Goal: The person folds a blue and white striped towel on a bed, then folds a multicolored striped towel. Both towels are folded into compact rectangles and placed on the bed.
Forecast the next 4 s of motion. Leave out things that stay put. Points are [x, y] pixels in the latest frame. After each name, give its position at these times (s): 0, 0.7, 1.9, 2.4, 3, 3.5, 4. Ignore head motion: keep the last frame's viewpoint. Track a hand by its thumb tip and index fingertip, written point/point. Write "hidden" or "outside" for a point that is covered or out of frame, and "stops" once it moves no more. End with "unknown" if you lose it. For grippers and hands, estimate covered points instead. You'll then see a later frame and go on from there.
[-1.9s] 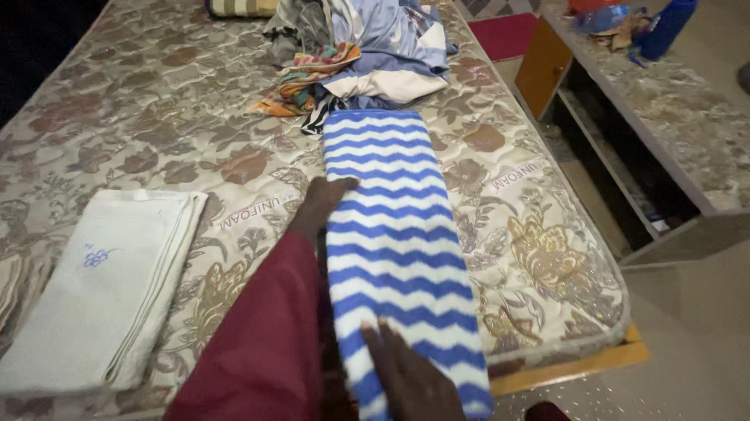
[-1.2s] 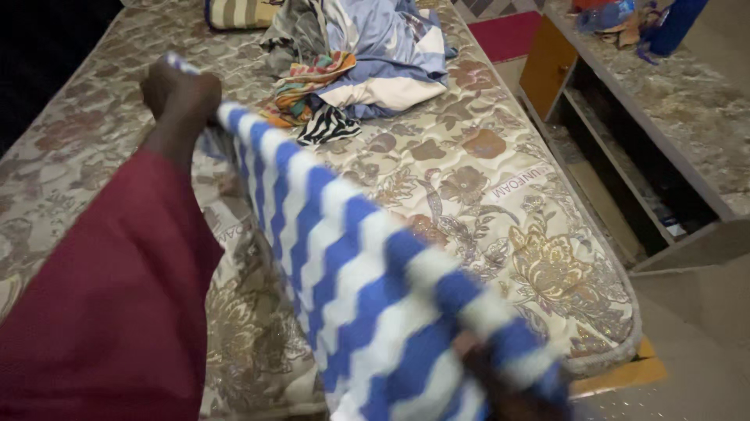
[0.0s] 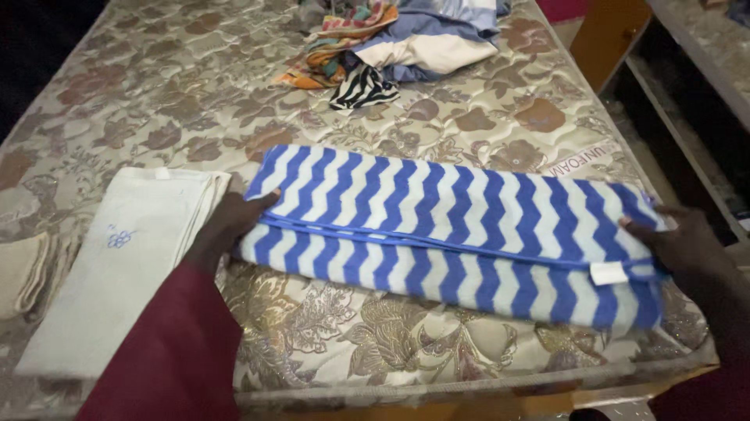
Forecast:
blue and white zigzag striped towel: [451, 234] [439, 239] [425, 249] [448, 249] [486, 234] [493, 235] [501, 234]
left hand: [277, 193]/[250, 211] [259, 247]/[256, 260] [256, 252]/[259, 245] [282, 234]/[259, 201] [395, 229]/[357, 171] [386, 234]/[363, 172] [396, 228]/[374, 188]
right hand: [624, 221]/[646, 220] [469, 226]/[484, 186] [342, 203]/[348, 172] [356, 199]/[344, 175] [401, 223]/[378, 207] [406, 191]/[403, 197] [437, 196]/[451, 172]

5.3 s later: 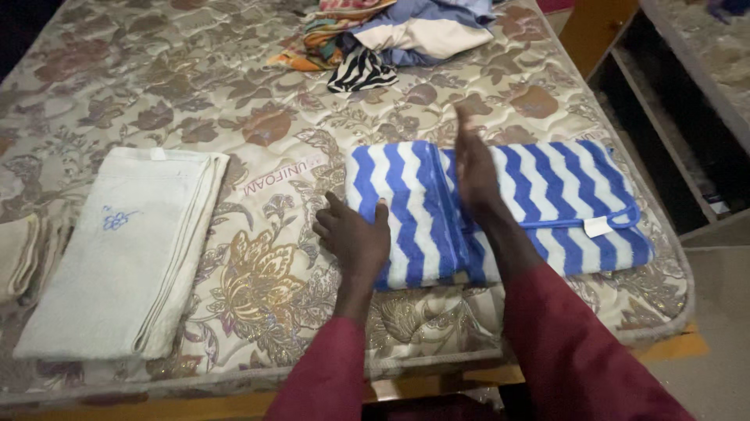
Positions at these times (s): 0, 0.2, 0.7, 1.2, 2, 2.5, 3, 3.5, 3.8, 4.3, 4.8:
blue and white zigzag striped towel: [502, 213] [506, 210] [506, 206] [468, 219] [481, 211] [480, 219] [484, 220] [482, 224] [483, 223] [484, 223] [480, 230]
left hand: [384, 203]/[326, 192] [391, 203]/[334, 204] [403, 207]/[379, 194] [401, 176]/[350, 133] [439, 175]/[383, 143] [453, 180]/[400, 155] [448, 190]/[422, 158] [477, 224]/[456, 174] [451, 199]/[418, 155] [463, 219]/[443, 172] [439, 205]/[400, 175]
right hand: [472, 125]/[458, 103] [502, 142]/[482, 109] [467, 158]/[454, 138] [389, 194]/[380, 170] [457, 195]/[424, 191] [496, 174]/[449, 180] [506, 187]/[477, 183] [496, 209]/[521, 219] [488, 219]/[512, 207] [461, 181]/[479, 134] [483, 199]/[508, 209]

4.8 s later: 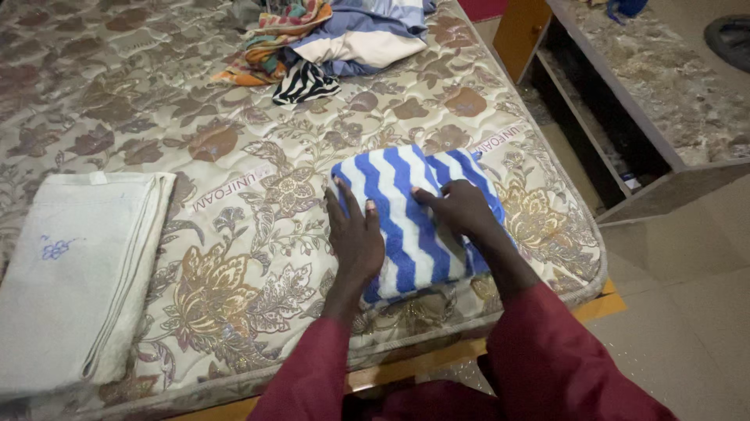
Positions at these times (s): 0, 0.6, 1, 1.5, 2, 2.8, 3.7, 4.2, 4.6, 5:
blue and white zigzag striped towel: [416, 222] [427, 206] [420, 203] [379, 228] [376, 230] [423, 224] [433, 223] [404, 231] [381, 231] [378, 225]
left hand: [376, 203]/[338, 178] [391, 193]/[361, 166] [376, 180]/[351, 162] [261, 226]/[198, 219] [277, 230]/[250, 219] [297, 216]/[289, 204] [355, 215]/[309, 185] [289, 181]/[261, 160] [213, 217]/[211, 192] [210, 203]/[213, 178]
right hand: [415, 194]/[441, 202] [440, 189]/[450, 180] [429, 180]/[428, 161] [317, 236]/[321, 218] [474, 193]/[498, 213] [357, 206]/[386, 205] [415, 200]/[427, 203] [305, 219]/[294, 197] [362, 159]/[341, 146] [350, 188]/[327, 174]

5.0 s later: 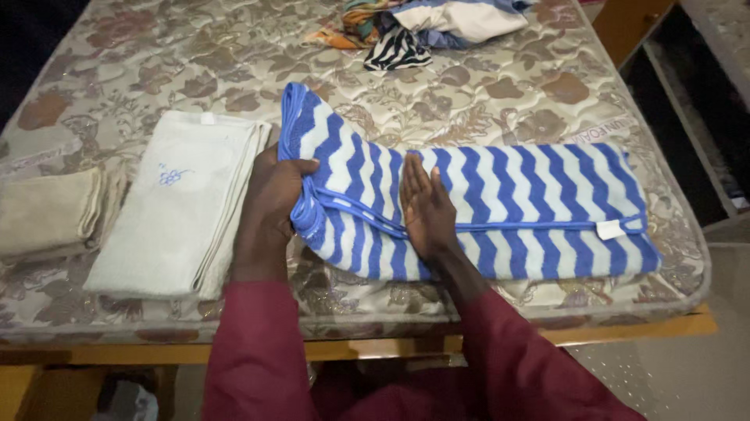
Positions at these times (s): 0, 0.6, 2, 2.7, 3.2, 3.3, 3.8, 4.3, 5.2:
blue and white zigzag striped towel: [466, 210] [507, 214] [516, 220] [510, 218] [520, 219] [523, 218] [509, 220] [508, 212] [517, 200]
left hand: [315, 166]/[317, 143] [461, 137]/[454, 129] [438, 192]/[410, 161] [418, 184]/[383, 155] [443, 206]/[424, 165] [442, 206]/[422, 166] [416, 198]/[362, 191] [422, 196]/[407, 207] [483, 180]/[406, 168]
right hand: [441, 170]/[415, 155] [540, 144]/[494, 145] [481, 187]/[478, 178] [482, 179]/[470, 187] [476, 185]/[507, 143] [452, 196]/[470, 156] [531, 159]/[514, 137] [530, 156]/[521, 132] [492, 203]/[458, 193]

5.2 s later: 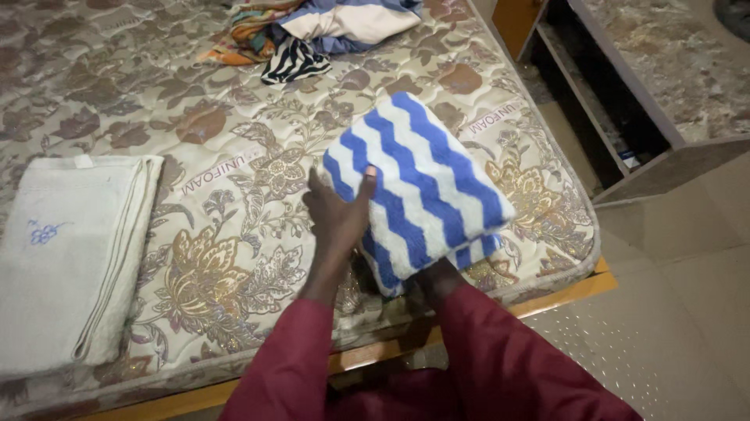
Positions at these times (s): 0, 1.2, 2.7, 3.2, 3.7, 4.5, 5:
blue and white zigzag striped towel: [416, 189] [418, 205] [288, 183] [4, 188] [39, 210] [34, 224] [34, 224]
left hand: [378, 175]/[306, 171] [421, 208]/[399, 162] [245, 165]/[239, 142] outside outside outside outside
right hand: [389, 196]/[363, 189] [450, 176]/[476, 146] [316, 156]/[325, 148] [10, 141]/[50, 132] [23, 178]/[71, 171] outside [4, 161]/[7, 121]

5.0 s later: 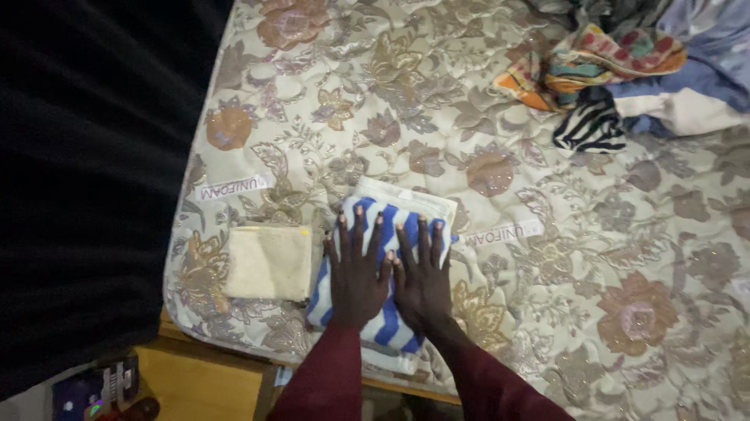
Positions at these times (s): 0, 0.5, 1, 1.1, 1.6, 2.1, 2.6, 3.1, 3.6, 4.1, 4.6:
orange and teal multicolored striped towel: [586, 68] [586, 68] [586, 68] [586, 68] [569, 66] [585, 237] [633, 306] [702, 368] [677, 289] [691, 300] [643, 310]
left hand: [390, 254]/[378, 217] [393, 280]/[377, 235] [504, 260]/[499, 220] [497, 255]/[494, 215] [508, 267]/[488, 213] [522, 243]/[497, 213] [569, 314]/[569, 301] [528, 302]/[539, 289] [488, 190]/[489, 179] [465, 280]/[457, 267] [456, 316]/[447, 311]
right hand: [393, 261]/[400, 226] [399, 293]/[405, 245] [577, 153]/[583, 117] [586, 133]/[588, 98] [607, 96]/[613, 76] [632, 289]/[610, 272] [737, 359]/[736, 331] outside outside outside outside

